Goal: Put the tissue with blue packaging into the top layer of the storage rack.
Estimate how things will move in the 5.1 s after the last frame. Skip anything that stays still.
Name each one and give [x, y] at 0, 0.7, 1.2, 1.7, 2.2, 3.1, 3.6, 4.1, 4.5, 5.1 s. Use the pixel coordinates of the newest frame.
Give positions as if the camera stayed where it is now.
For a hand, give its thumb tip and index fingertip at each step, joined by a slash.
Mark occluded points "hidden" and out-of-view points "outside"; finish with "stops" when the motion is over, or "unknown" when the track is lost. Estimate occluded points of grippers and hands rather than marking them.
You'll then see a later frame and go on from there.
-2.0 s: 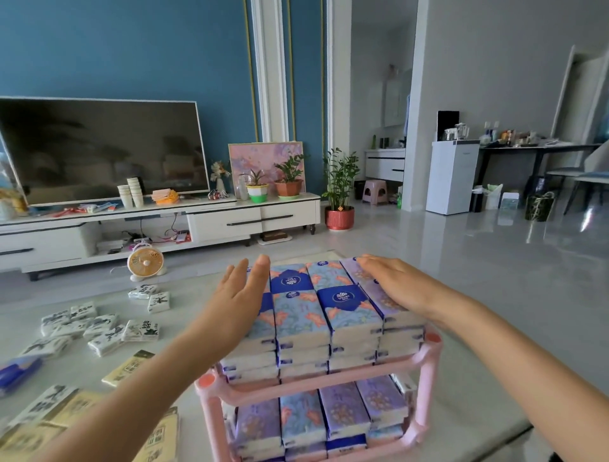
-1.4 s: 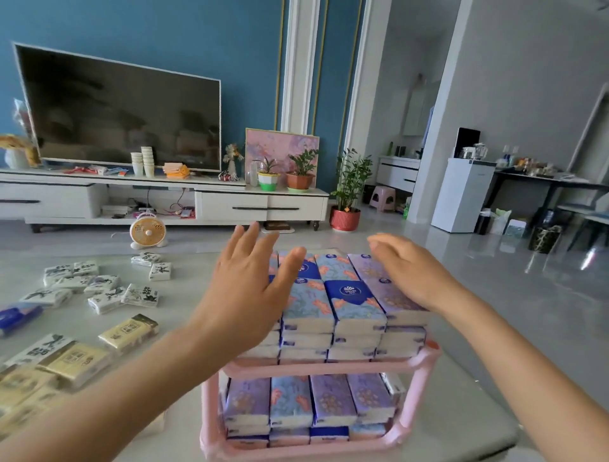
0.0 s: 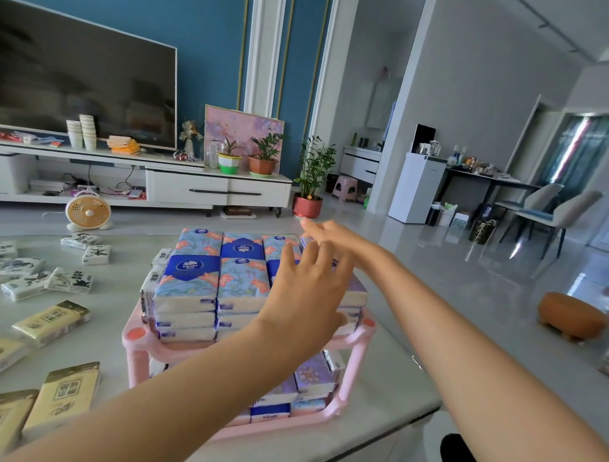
left hand: [343, 312]/[337, 245] [344, 322]/[321, 254] [214, 280]/[200, 262] [181, 200]/[178, 205] [203, 216]/[209, 233] [245, 257]/[234, 239] [248, 312]/[254, 239] [245, 315]/[254, 244] [244, 327]/[256, 243] [259, 303]/[245, 225]
right hand: [298, 217]/[298, 247] [302, 216]/[298, 241] [321, 257]/[307, 245] [331, 223]/[323, 218] [314, 225]/[308, 226] [264, 258]/[261, 242] [265, 281]/[262, 230] [275, 329]/[258, 248] [283, 341]/[258, 250] [276, 330]/[272, 232]

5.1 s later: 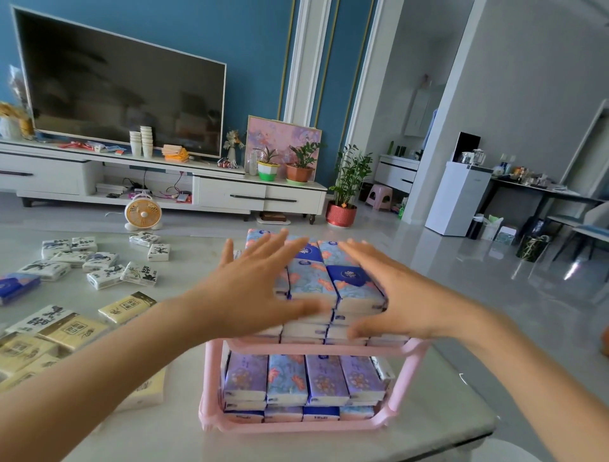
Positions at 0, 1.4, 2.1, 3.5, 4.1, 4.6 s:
light blue floral tissue pack: hidden hidden hidden outside outside [1, 175]
dark blue floral tissue pack: [15, 287] [15, 287] [15, 287] [6, 285] outside [85, 172]
left hand: [330, 305]/[310, 232] [309, 281]/[284, 230] [186, 293]/[189, 261] outside outside outside
right hand: [341, 332]/[333, 239] [350, 239]/[349, 234] unknown

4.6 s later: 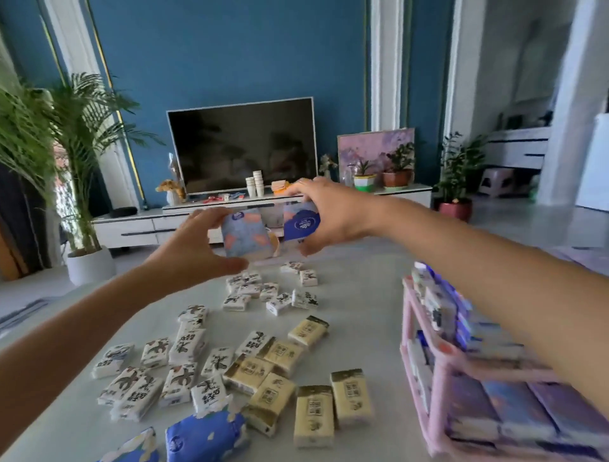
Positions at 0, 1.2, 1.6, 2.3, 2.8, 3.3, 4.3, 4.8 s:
light blue floral tissue pack: [245, 234] [456, 250] [450, 252] stops
dark blue floral tissue pack: [301, 221] [482, 256] [461, 278] stops
blue and purple tissue pack: hidden hidden hidden hidden [453, 305] [435, 298] [438, 191] [547, 245]
purple floral tissue pack: hidden hidden hidden [435, 258] [435, 258] [432, 262] [587, 217] outside
left hand: [247, 265]/[237, 212] [476, 262]/[456, 223] [446, 210]/[429, 213] [418, 261]/[415, 254] [452, 309]/[443, 290] [440, 307]/[437, 286] [454, 208]/[441, 191] [572, 255]/[547, 234]
right hand: [293, 252]/[282, 189] [516, 268]/[484, 220] [507, 222]/[487, 205] [454, 251]/[457, 252] [454, 268]/[445, 259] [439, 268]/[425, 250] [606, 234]/[565, 203] outside/[590, 203]

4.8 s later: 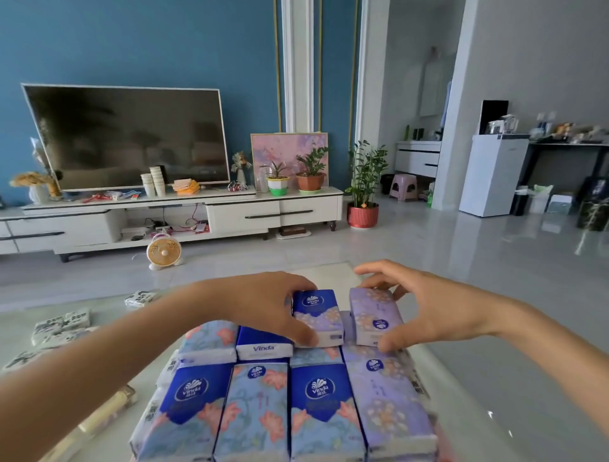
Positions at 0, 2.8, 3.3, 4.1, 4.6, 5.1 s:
pink two-tier storage rack: hidden hidden [236, 286] [234, 320] [221, 350] [218, 359]
light blue floral tissue pack: [209, 341] hidden [189, 209] [189, 247] [171, 263] [157, 270]
dark blue floral tissue pack: [264, 343] hidden [226, 208] [222, 245] [208, 260] [205, 263]
blue and purple tissue pack: [317, 316] hidden [253, 205] [248, 243] [240, 256] [242, 259]
purple floral tissue pack: [375, 314] hidden [282, 205] [275, 241] [272, 254] [274, 259]

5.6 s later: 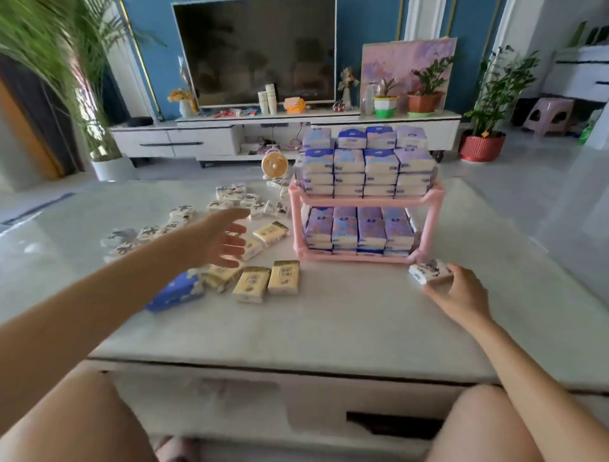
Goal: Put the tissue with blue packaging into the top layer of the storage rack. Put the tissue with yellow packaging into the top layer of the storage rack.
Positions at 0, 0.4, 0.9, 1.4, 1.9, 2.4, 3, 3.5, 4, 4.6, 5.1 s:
yellow tissue pack: [251, 284] [251, 284] [251, 284] [264, 287] [259, 179] [315, 151] [323, 150] [321, 149] [328, 156] [330, 154] [324, 149]
yellow tissue pack: [284, 276] [284, 276] [284, 276] [290, 281] [321, 156] [352, 145] [349, 147] [349, 149] [358, 158] [351, 147] [348, 147]
white printed tissue pack: [430, 272] [413, 277] [422, 279] stops
left hand: [249, 217]/[250, 235] [217, 270]/[220, 275] [258, 298]/[256, 245] [259, 297]/[265, 257] [270, 192]/[249, 151] [320, 156]/[317, 117] [308, 120]/[295, 108] [293, 101]/[319, 121] [302, 109]/[328, 129] [299, 108]/[324, 128] [291, 105]/[317, 130]
right hand: [426, 286]/[441, 272] [401, 293]/[422, 278] [273, 289]/[273, 244] [276, 289]/[276, 252] [298, 178]/[304, 141] [340, 155]/[341, 118] [340, 129]/[333, 111] [348, 124]/[345, 111] [348, 126]/[347, 124] [352, 119]/[346, 113] [350, 132]/[348, 117]

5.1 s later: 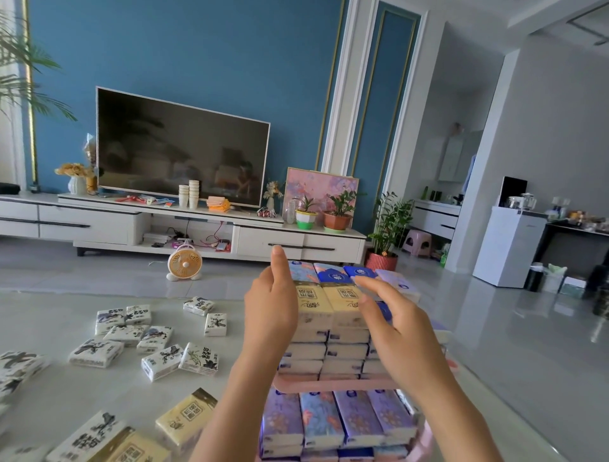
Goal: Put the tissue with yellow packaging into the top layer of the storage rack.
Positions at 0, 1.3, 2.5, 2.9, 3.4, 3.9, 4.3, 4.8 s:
yellow tissue pack: [346, 305] [356, 319] stops
yellow tissue pack: hidden outside [364, 255] [389, 301] [383, 307] [375, 308] [381, 310] [386, 309]
yellow tissue pack: hidden outside [546, 350] [531, 329] [535, 326] [489, 315] [457, 324] [453, 309]
left hand: [273, 240]/[301, 275] outside [391, 290]/[374, 217] [405, 319]/[410, 280] [397, 319]/[384, 309] [365, 263]/[359, 254] [367, 276]/[360, 285] [394, 252]/[374, 266]
right hand: [359, 291]/[348, 267] outside [467, 350]/[457, 301] [446, 331]/[454, 295] [441, 318]/[443, 297] [441, 264]/[421, 261] [399, 284]/[389, 295] [410, 262]/[399, 277]

